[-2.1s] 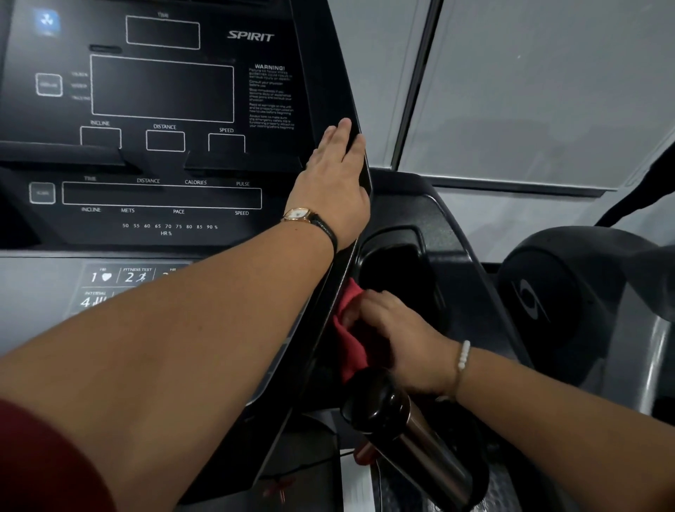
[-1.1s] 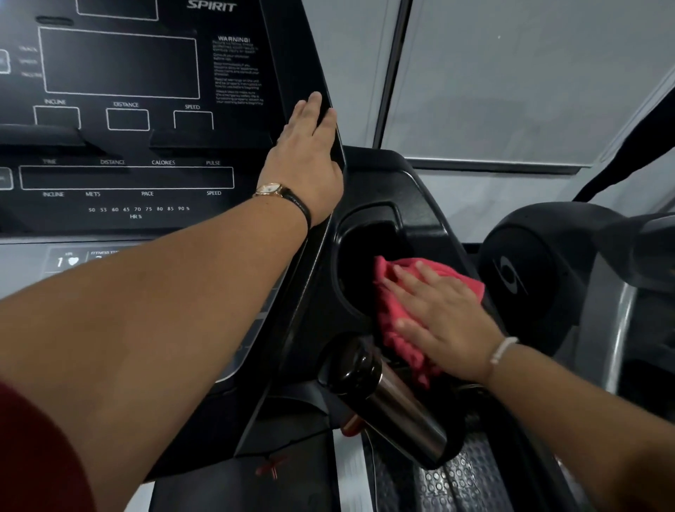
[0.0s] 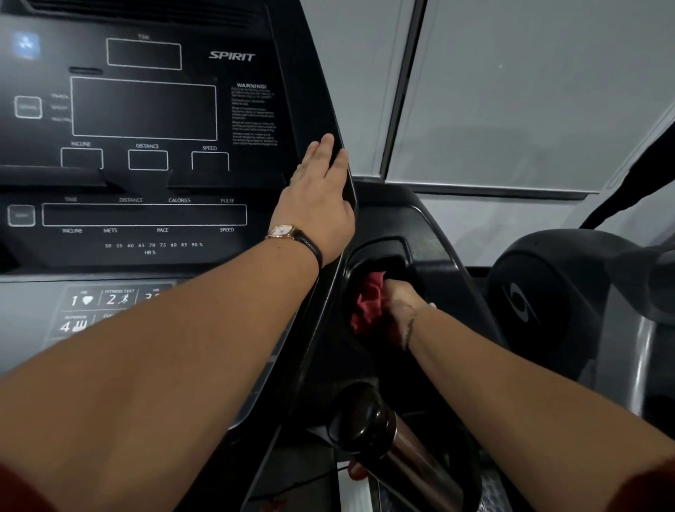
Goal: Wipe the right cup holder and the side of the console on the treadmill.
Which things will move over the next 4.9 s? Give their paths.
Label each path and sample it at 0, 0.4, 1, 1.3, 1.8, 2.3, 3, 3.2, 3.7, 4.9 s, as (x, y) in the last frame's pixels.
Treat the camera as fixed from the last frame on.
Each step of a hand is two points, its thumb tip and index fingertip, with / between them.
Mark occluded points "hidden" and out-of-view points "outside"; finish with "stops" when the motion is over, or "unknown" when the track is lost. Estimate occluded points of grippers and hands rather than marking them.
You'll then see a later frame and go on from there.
pink-red cleaning cloth: (368, 304) (364, 310) (358, 320) (415, 312) (460, 294) (467, 322) (476, 301) (461, 314) (442, 338) hidden
right hand: (357, 281)/(350, 285) (355, 305)/(357, 305) (324, 337)/(337, 323) (405, 369)/(384, 346) (466, 335)/(465, 296) (522, 305)/(466, 289) (501, 281)/(485, 253) (442, 374)/(438, 341) (444, 334)/(438, 327) (353, 316)/(351, 310)

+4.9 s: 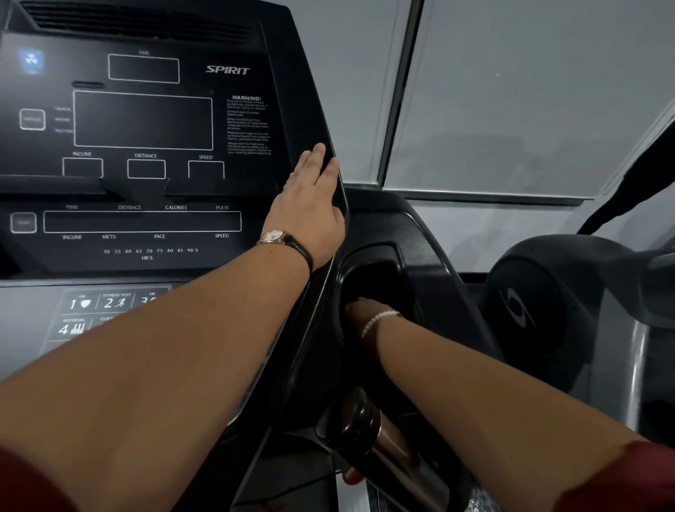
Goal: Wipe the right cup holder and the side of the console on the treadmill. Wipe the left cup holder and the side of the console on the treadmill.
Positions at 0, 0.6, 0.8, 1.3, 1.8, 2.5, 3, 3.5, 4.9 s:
pink-red cleaning cloth: hidden (345, 321) (355, 349) (359, 345) (353, 358) (401, 372) (430, 337) (155, 269) outside
left hand: (327, 199)/(331, 150) (329, 198)/(331, 150) (328, 200)/(331, 152) (328, 199)/(332, 150) (326, 198)/(330, 150) (323, 201)/(338, 170) (321, 217)/(347, 175) (169, 203)/(190, 198) outside
right hand: (347, 320)/(346, 314) (343, 343)/(330, 308) (364, 399)/(343, 379) (358, 364)/(348, 345) (367, 390)/(349, 391) (400, 426)/(398, 410) (423, 298)/(406, 298) (96, 236)/(121, 131) (32, 232)/(58, 211)

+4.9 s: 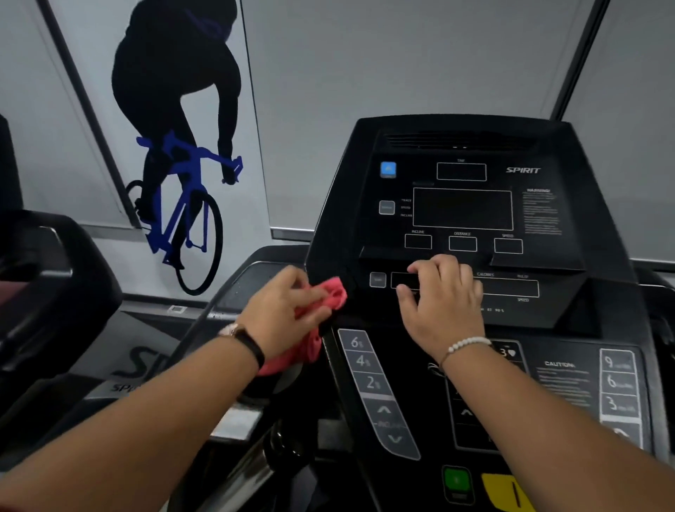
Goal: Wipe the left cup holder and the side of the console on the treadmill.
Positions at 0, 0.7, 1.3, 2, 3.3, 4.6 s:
pink-red cleaning cloth: (308, 327) (336, 314) (305, 360) (335, 303) (295, 244) (279, 270)
left hand: (333, 308)/(332, 288) (343, 308)/(347, 300) (341, 324)/(348, 315) (340, 303)/(337, 307) (291, 249)/(301, 240) (256, 232)/(263, 242)
right hand: (402, 287)/(413, 272) (399, 286)/(412, 272) (399, 285)/(412, 267) (336, 215)/(347, 189) (343, 223)/(345, 185) (344, 225)/(346, 187)

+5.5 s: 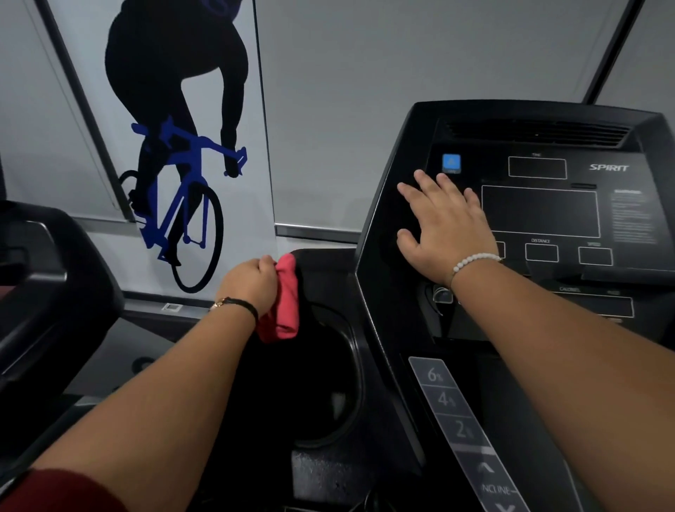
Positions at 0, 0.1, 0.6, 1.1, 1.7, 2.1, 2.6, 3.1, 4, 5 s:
pink-red cleaning cloth: (282, 303) (285, 312) (310, 285) (297, 290) (279, 296) (281, 317) (267, 322) (280, 361) (366, 438) (363, 420)
left hand: (262, 253)/(265, 272) (268, 265)/(268, 271) (281, 239)/(285, 259) (276, 244)/(282, 264) (293, 321)/(277, 287) (268, 293)/(265, 264) (250, 286)/(247, 295) (273, 341)/(248, 310) (351, 391)/(339, 409) (367, 441)/(374, 384)
right hand: (403, 229)/(403, 181) (403, 228)/(404, 183) (403, 228)/(404, 182) (404, 230)/(402, 184) (326, 288)/(341, 236) (320, 294)/(335, 249) (318, 298)/(331, 255) stops

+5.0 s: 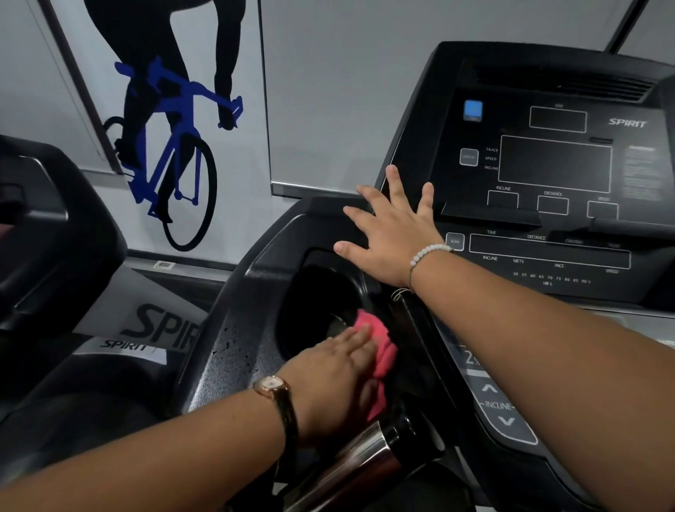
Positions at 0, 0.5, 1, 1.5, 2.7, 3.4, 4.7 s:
pink-red cleaning cloth: (376, 354) (367, 321) (358, 342) (348, 364) (318, 389) (333, 395) (284, 380)
left hand: (380, 370)/(386, 323) (344, 310)/(335, 288) unknown
right hand: (335, 239)/(346, 203) (333, 239)/(344, 202) (340, 237)/(344, 205) (336, 237)/(343, 206) (342, 232)/(342, 209) (352, 242)/(342, 218) (359, 275)/(366, 227)

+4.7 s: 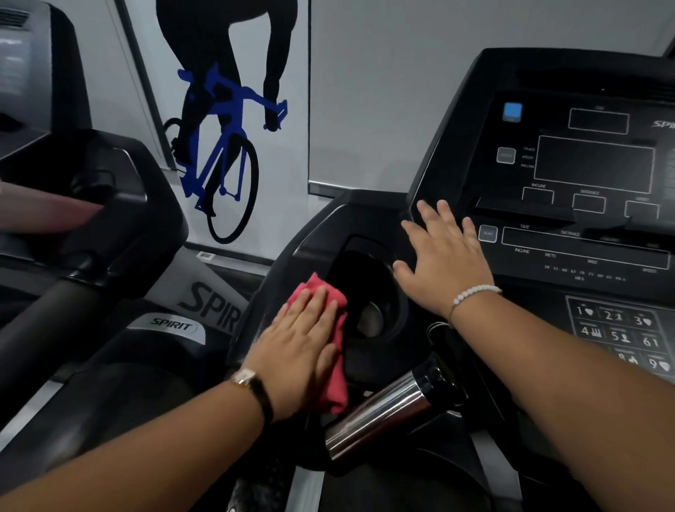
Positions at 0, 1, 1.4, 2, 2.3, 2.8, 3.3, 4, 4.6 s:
pink-red cleaning cloth: (325, 343) (284, 321) (266, 322) (271, 320) (287, 341) (284, 341) (392, 386) (485, 382) (445, 396)
left hand: (333, 340)/(332, 298) (288, 288)/(288, 264) (275, 283)/(274, 260) (268, 284)/(258, 276) (293, 311)/(276, 294) (299, 320)/(312, 295) (383, 336)/(423, 367) (485, 366)/(461, 371) (453, 423)/(440, 332)
right hand: (395, 257)/(404, 216) (401, 262)/(403, 214) (401, 262)/(404, 215) (401, 267)/(405, 217) (397, 266)/(403, 218) (437, 300)/(442, 251) (444, 325)/(444, 273) (474, 361)/(456, 303) (496, 404)/(479, 354)

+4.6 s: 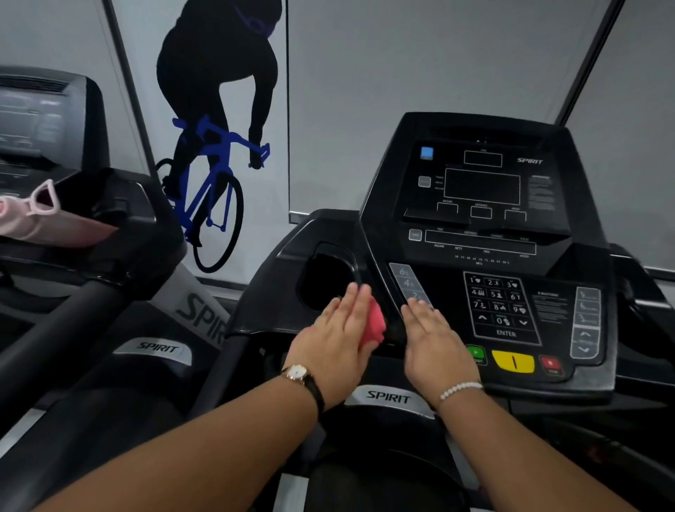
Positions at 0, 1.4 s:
pink-red cleaning cloth: (372, 322) (336, 348)
left hand: (378, 338)/(368, 284) (354, 361)/(349, 343)
right hand: (413, 338)/(407, 312) (412, 333)/(408, 298)

